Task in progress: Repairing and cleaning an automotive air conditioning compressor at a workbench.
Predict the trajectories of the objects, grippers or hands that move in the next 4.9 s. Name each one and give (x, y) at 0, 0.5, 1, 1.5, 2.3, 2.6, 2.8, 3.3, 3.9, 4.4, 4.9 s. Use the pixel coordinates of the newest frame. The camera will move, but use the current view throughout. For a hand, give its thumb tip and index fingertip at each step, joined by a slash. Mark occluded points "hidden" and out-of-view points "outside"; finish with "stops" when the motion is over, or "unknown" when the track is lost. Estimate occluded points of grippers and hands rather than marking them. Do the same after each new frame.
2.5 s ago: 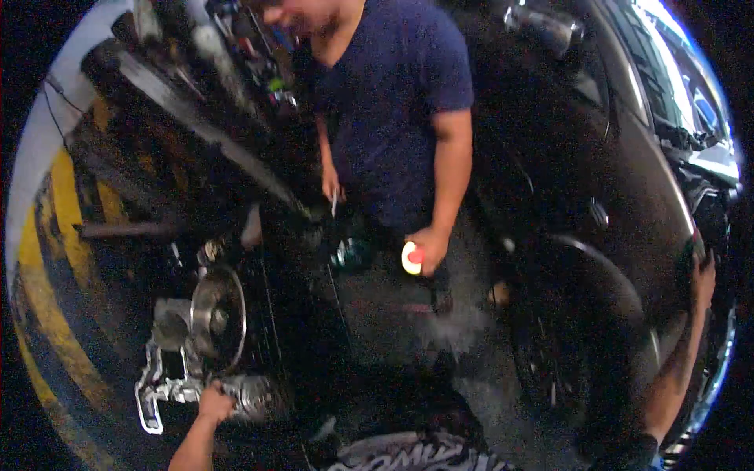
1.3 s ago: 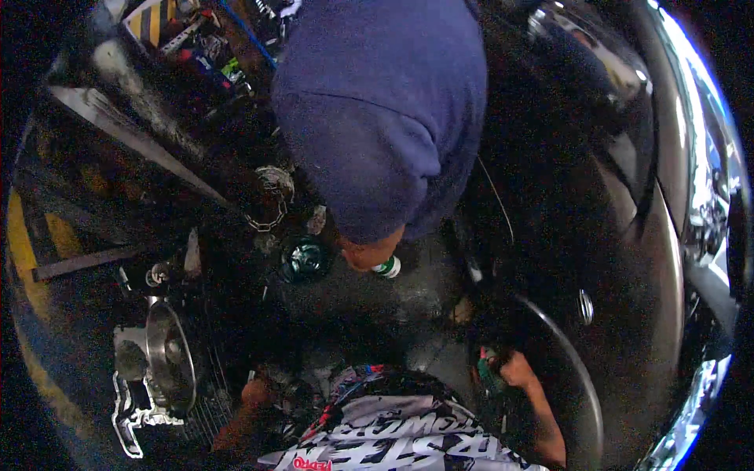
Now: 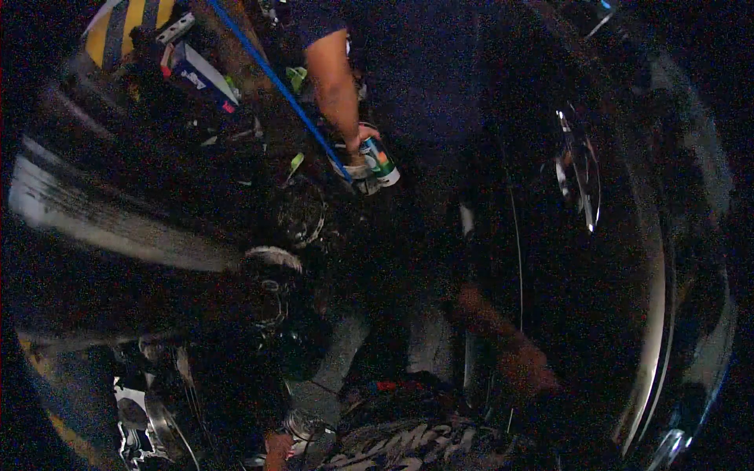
silver AC compressor: (306, 438) (307, 359) hidden hidden hidden hidden hidden hidden hidden outside outside
green and red rag: hidden hidden hidden hidden hidden hidden (412, 41) (439, 22) (439, 9) outside outside
left hand: (296, 433)/(287, 433) outside unknown
right hand: (459, 299)/(458, 291) (455, 235)/(454, 231) (442, 185)/(440, 184) (437, 123)/(434, 123) (428, 66)/(424, 67) (426, 45)/(421, 46) (415, 41)/(410, 43) (436, 21)/(436, 23) (433, 6)/(436, 9) outside outside

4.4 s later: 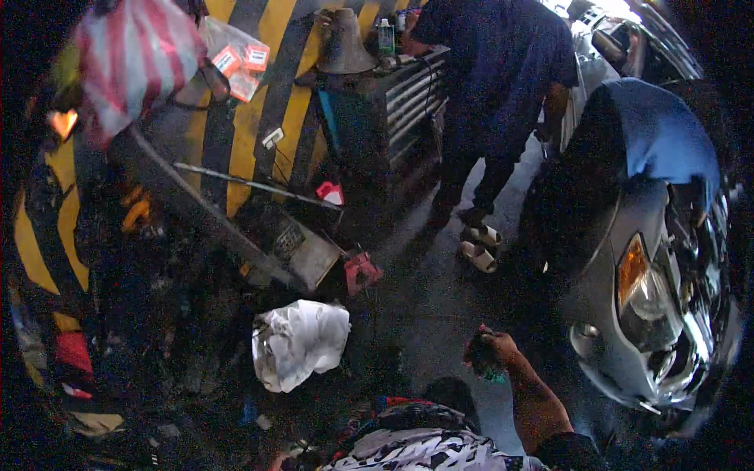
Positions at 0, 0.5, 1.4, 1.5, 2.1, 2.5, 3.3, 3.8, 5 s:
silver AC compressor: (302, 455) (340, 232) (403, 64) (393, 58) (389, 60) (377, 81) (373, 67) (367, 71) (367, 69)
green and red rag: (483, 356) (432, 217) (429, 71) (420, 62) (428, 80) (416, 65) (415, 75) (412, 62) (441, 76)
left hand: (274, 417)/(261, 402) (322, 230)/(307, 211) (378, 70)/(382, 62) (369, 75)/(372, 67) (367, 81)/(366, 75) (351, 88)/(351, 83) (370, 70)/(346, 76) (340, 84)/(351, 90) (419, 69)/(412, 72)
right hand: (482, 343)/(481, 336) (441, 220)/(423, 211) (421, 56)/(405, 60) (410, 38)/(400, 35) outside (416, 47)/(416, 45) (399, 67)/(398, 74) (389, 61)/(376, 63) (444, 65)/(437, 73)

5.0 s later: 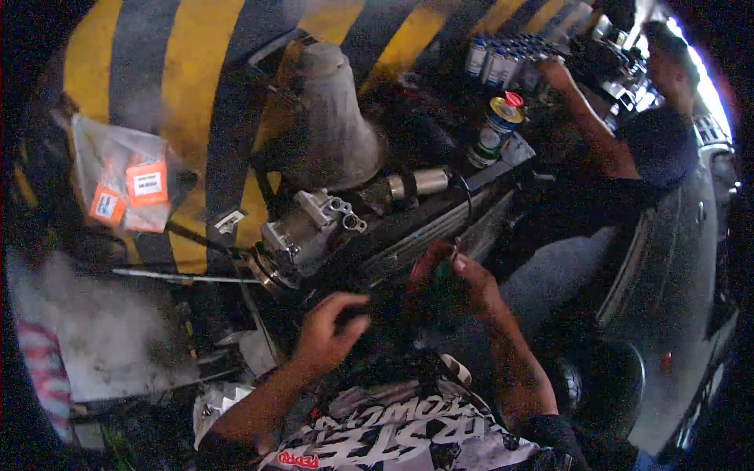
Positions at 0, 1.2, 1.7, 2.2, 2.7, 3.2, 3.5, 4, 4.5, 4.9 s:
green and red rag: (436, 280) (381, 242) (349, 234) (361, 233) (357, 202) (348, 202) (368, 210) (379, 181) (352, 171) (348, 236)
left hand: (366, 322)/(362, 302) (298, 312)/(265, 272) (305, 273)/(300, 235) (308, 269)/(298, 241) (297, 270)/(289, 241) (292, 269)/(289, 241) (296, 264)/(289, 238) (308, 274)/(302, 243) (307, 270)/(301, 243) (300, 271)/(290, 239)
right hand: (454, 259)/(438, 259) (386, 243)/(395, 233) (356, 239)/(364, 224) (370, 239)/(364, 225) (378, 205)/(370, 201) (353, 204)/(356, 206) (380, 184)/(380, 184) (372, 228)/(345, 208) (368, 178)/(360, 173) (347, 191)/(351, 190)

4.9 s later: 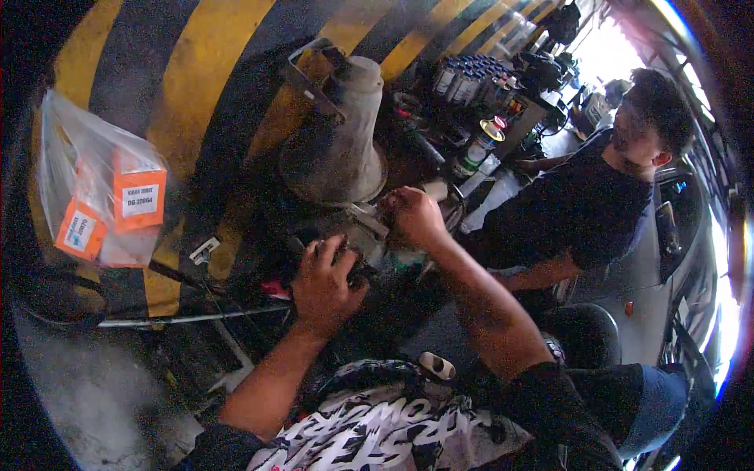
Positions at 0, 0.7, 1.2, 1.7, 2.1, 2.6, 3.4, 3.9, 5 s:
silver AC compressor: (351, 239) (373, 238) (366, 238) (371, 236) (369, 239) (360, 247) stops
oil can with yellow top: (479, 147) (479, 147) (479, 147) (479, 147) (479, 147) (479, 147) (512, 169) (503, 245) (493, 259)
red can cap: (500, 122) (500, 122) (500, 122) (500, 122) (500, 122) (500, 122) (525, 153) (540, 222) (522, 228)
green and red rag: (403, 245) (428, 254) (399, 240) (400, 250) (434, 187) (441, 186) stops
left hand: (364, 284)/(351, 252) (369, 274)/(372, 250) (357, 280)/(363, 252) (361, 276)/(364, 252) (361, 277)/(341, 227) (340, 304)/(298, 267) (505, 237)/(486, 188) (534, 239)/(519, 225) (526, 245)/(517, 225)
right hand: (391, 203)/(392, 202) (424, 222)/(417, 214) (395, 242)/(398, 233) (400, 251)/(403, 241) (436, 185)/(436, 174) (482, 171)/(509, 157) (522, 194)/(513, 151) (518, 262)/(493, 225) (504, 275)/(493, 236)

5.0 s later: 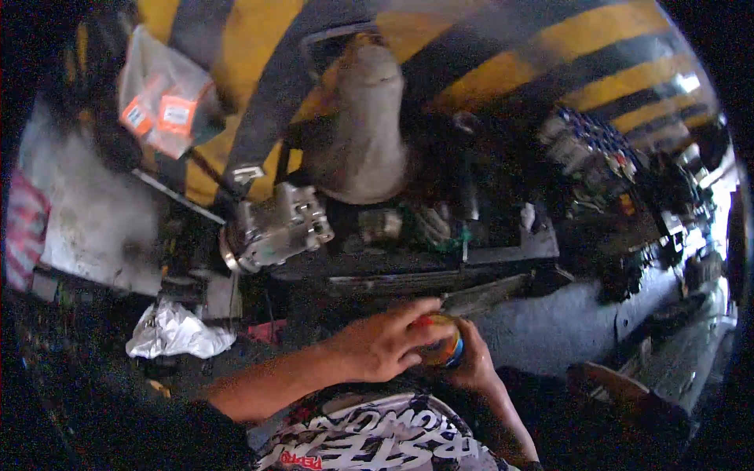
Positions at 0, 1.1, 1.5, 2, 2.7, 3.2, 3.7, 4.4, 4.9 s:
oil can with yellow top: (438, 341) (546, 342) (601, 348) (630, 347) (372, 306) (365, 294) (368, 294) stops
red can cap: (424, 323) (423, 256) stops
left hand: (437, 350)/(442, 318) (408, 268)/(426, 241) (353, 296)/(347, 284) (216, 287)/(224, 297) (227, 241)/(248, 251) (236, 244)/(258, 246) (244, 263)/(254, 238) (254, 288)/(238, 228) (256, 292)/(240, 228)
right hand: (435, 366)/(453, 317) (526, 363)/(570, 336) (578, 353)/(631, 344) (606, 360)/(643, 344) (352, 323)/(391, 264) (345, 307)/(381, 248) (345, 307)/(384, 243) stops

